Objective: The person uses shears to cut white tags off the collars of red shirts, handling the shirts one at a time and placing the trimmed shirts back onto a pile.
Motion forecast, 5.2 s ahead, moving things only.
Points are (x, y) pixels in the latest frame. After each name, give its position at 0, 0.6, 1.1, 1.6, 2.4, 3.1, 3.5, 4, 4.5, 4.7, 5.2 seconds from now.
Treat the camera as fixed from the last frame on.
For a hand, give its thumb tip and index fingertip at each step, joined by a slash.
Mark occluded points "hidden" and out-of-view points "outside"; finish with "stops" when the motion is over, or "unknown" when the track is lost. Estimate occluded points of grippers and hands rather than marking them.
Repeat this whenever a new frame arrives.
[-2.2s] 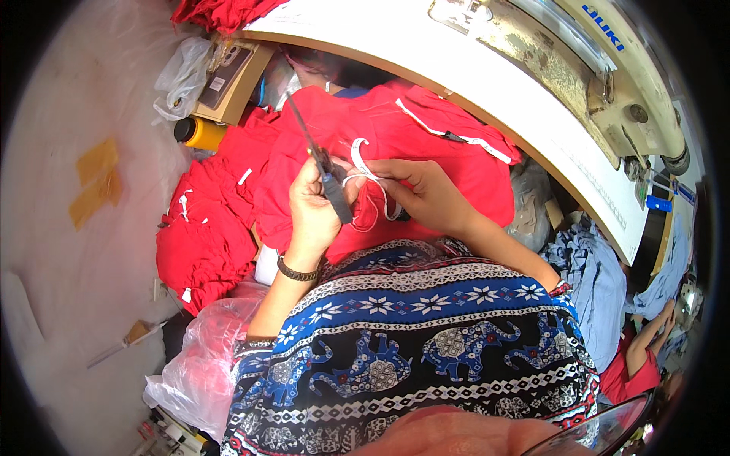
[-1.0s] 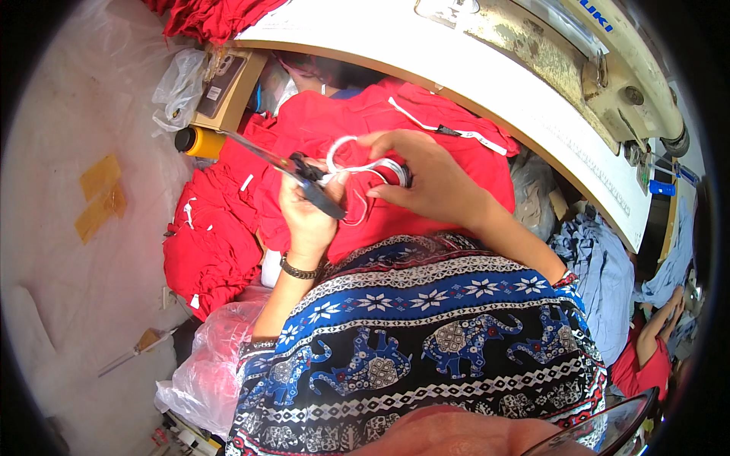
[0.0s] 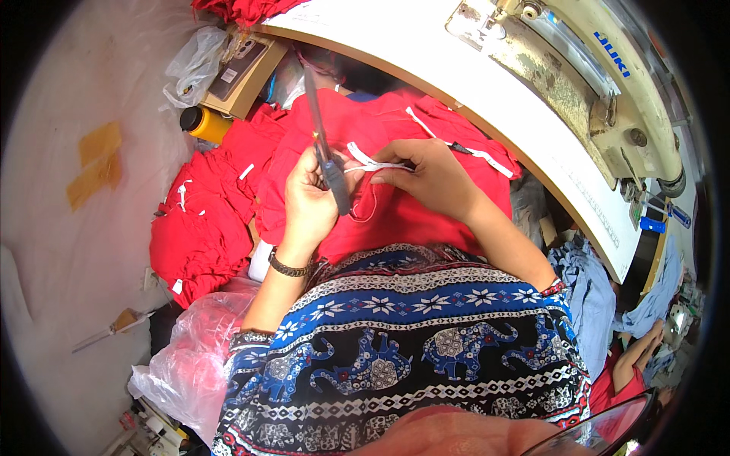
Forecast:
dark-handled shears: (323, 150) (326, 144) (333, 149) (333, 191) (340, 222) (38, 106) (23, 180) (260, 124) (219, 216) (199, 216) (222, 170)
red shirt with white collar tape: (354, 188) (359, 193) (366, 186) (354, 182) (336, 182) (299, 96) (319, 90) (370, 158) stops
red shirt with white collar tape: hidden hidden hidden hidden hidden hidden hidden (186, 219) (186, 219) (184, 221) (172, 224)
left hand: (364, 173)/(346, 160) (365, 170)/(348, 156) (333, 185)/(331, 166) (311, 230)/(298, 218) (330, 236)/(311, 211) (45, 94)/(45, 91) unknown
right hand: (378, 181)/(376, 161) (378, 174)/(373, 163) (393, 152)/(384, 150) (382, 161)/(371, 160) (372, 161)/(353, 153) unknown

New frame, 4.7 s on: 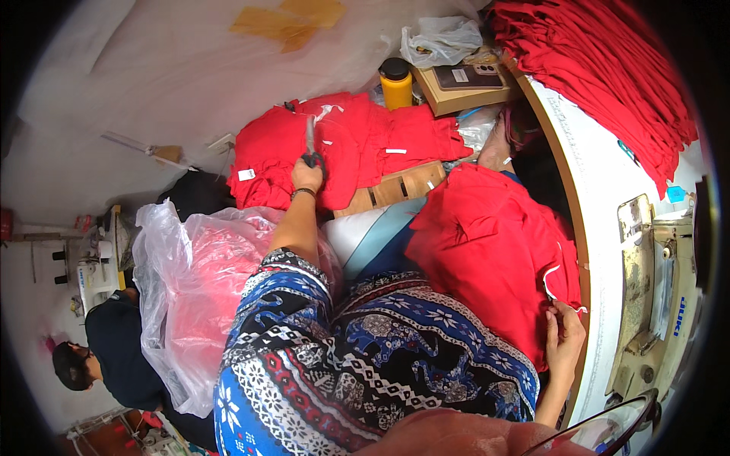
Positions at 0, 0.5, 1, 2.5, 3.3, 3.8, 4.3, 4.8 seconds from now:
dark-handled shears: (310, 152) (373, 141) (295, 152) (513, 173) (538, 225) (524, 258) (573, 275) (545, 273)
red shirt with white collar tape: (310, 154) (316, 160) (314, 157) (525, 305) (575, 329) (551, 307) (571, 338) (589, 352)
left hand: (314, 163)/(307, 162) (376, 156)/(377, 152) (303, 162)/(289, 164) (492, 209)/(523, 189) (518, 257)/(528, 238) (510, 265)/(518, 250) (545, 294)/(557, 282) (542, 299)/(547, 285)
right hand: (553, 314)/(557, 304) (513, 276)/(514, 269) (525, 288)/(526, 282) (541, 277)/(528, 228) (558, 292)/(568, 272) (562, 304)/(568, 301) (554, 315)/(561, 310) (550, 298)/(553, 295)

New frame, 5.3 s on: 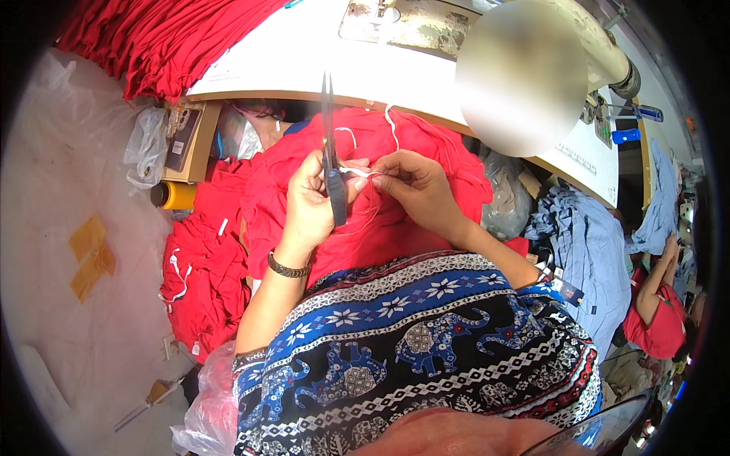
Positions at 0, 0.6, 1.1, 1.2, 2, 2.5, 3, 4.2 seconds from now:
dark-handled shears: (331, 157) (325, 165) (305, 162) (301, 169) (297, 181) (286, 173) (289, 175) (307, 183)
left hand: (363, 180)/(347, 166) (359, 193)/(342, 176) (346, 183)/(328, 171) (346, 186)/(326, 174) (350, 192)/(324, 177) (345, 190)/(320, 176) (350, 197)/(328, 179) (362, 202)/(339, 181)
right hand: (376, 182)/(374, 174) (405, 150)/(414, 147) (363, 178)/(359, 172) (364, 184)/(360, 176) (365, 192)/(362, 182) (363, 195)/(367, 184) (365, 206)/(372, 195) (376, 207)/(374, 195)

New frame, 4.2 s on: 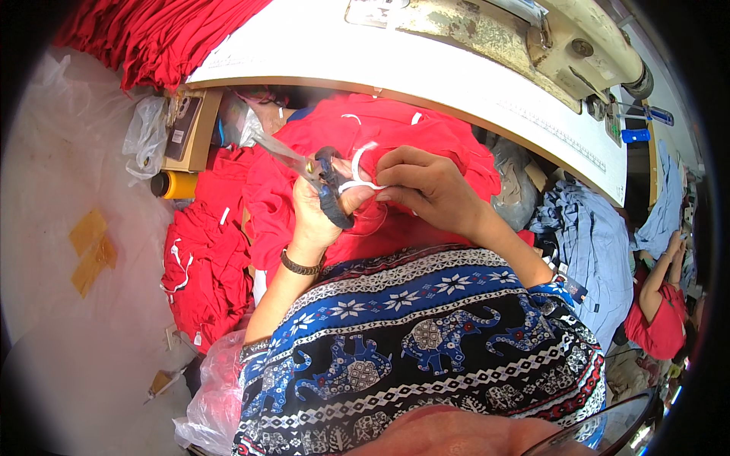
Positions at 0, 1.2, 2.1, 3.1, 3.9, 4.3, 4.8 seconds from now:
dark-handled shears: (313, 173) (223, 178) (315, 149) (341, 101) (348, 92) (355, 99) (330, 108)
red shirt with white collar tape: (367, 211) (371, 197) (360, 205) (365, 201) (365, 204) (372, 195) (371, 193)
left hand: (370, 193)/(346, 171) (320, 176)/(285, 166) (359, 173)/(333, 159) (378, 141)/(359, 127) (374, 132)/(361, 118) (384, 137)/(363, 126) (365, 143)/(346, 127)
right hand: (385, 199)/(383, 187) (426, 201)/(431, 180) (361, 185)/(344, 152) (377, 171)/(384, 155) (385, 159)/(377, 147) (386, 146)/(391, 140) (388, 148)/(385, 141)

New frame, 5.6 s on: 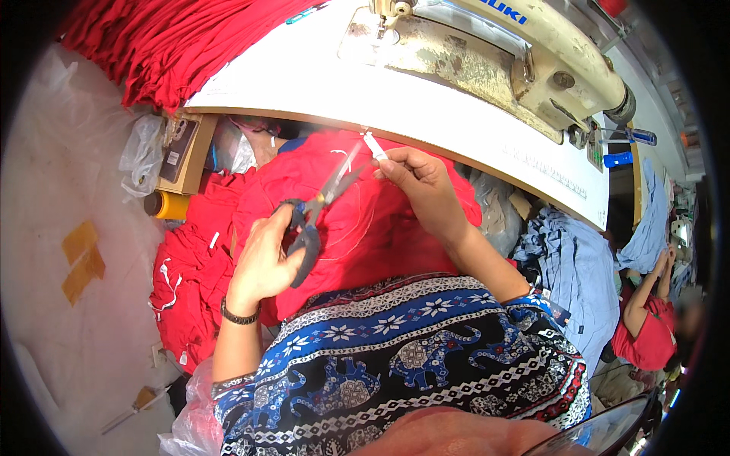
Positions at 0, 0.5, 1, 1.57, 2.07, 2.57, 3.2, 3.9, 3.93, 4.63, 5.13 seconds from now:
dark-handled shears: (317, 204) (331, 211) (331, 212) (312, 228) (32, 244) hidden hidden (140, 243) (139, 253) (141, 317) hidden
red shirt with white collar tape: (359, 222) (350, 230) (347, 228) (331, 235) (210, 223) (280, 200) (228, 243) (298, 248) stops
red shirt with white collar tape: (192, 283) (192, 283) (192, 283) (192, 283) (192, 283) (192, 283) (192, 283) (192, 283) (192, 283) (194, 298) (110, 289)
left hand: (307, 242)/(300, 223) (318, 245)/(306, 239) (317, 244)/(308, 236) (298, 251)/(283, 234) (39, 214)/(34, 203) (33, 169)/(33, 146) (47, 243)/(53, 212) (151, 237)/(155, 243) (153, 248)/(156, 254) (148, 310)/(150, 309) (43, 333)/(33, 312)
right hand: (384, 165)/(372, 162) (373, 181)/(363, 181) (372, 187)/(363, 189) (399, 186)/(365, 164) outside (562, 1)/outside (589, 22)/(582, 3) (408, 214)/(408, 171) (413, 215)/(411, 172) (420, 175)/(412, 170) (179, 248)/(137, 178)

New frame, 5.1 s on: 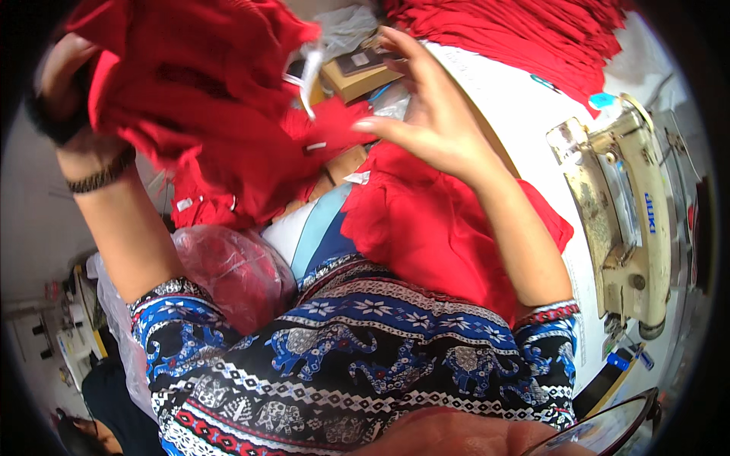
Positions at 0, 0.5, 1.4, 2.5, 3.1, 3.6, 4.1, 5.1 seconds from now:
dark-handled shears: (51, 114) (319, 49) (430, 158) (436, 204) (459, 198) (466, 185) (489, 196) (464, 195)
red shirt with white collar tape: (205, 97) (391, 160) (436, 223) (444, 233) (454, 241) (457, 241) (457, 242) (449, 236)
left hand: (129, 47)/(144, 20) (348, 102)/(357, 81) (418, 170)/(419, 154) (422, 231)/(422, 215) (463, 224)/(468, 205) (478, 233)/(477, 218) (494, 235)/(498, 222) (470, 242)/(475, 231)
right hand: (367, 125)/(387, 45) (498, 139)/(493, 126) (512, 244)/(527, 256) (488, 267)/(493, 266) (508, 231)/(506, 229) (508, 222)/(506, 218) (498, 222)/(499, 217) (507, 204)/(510, 202)

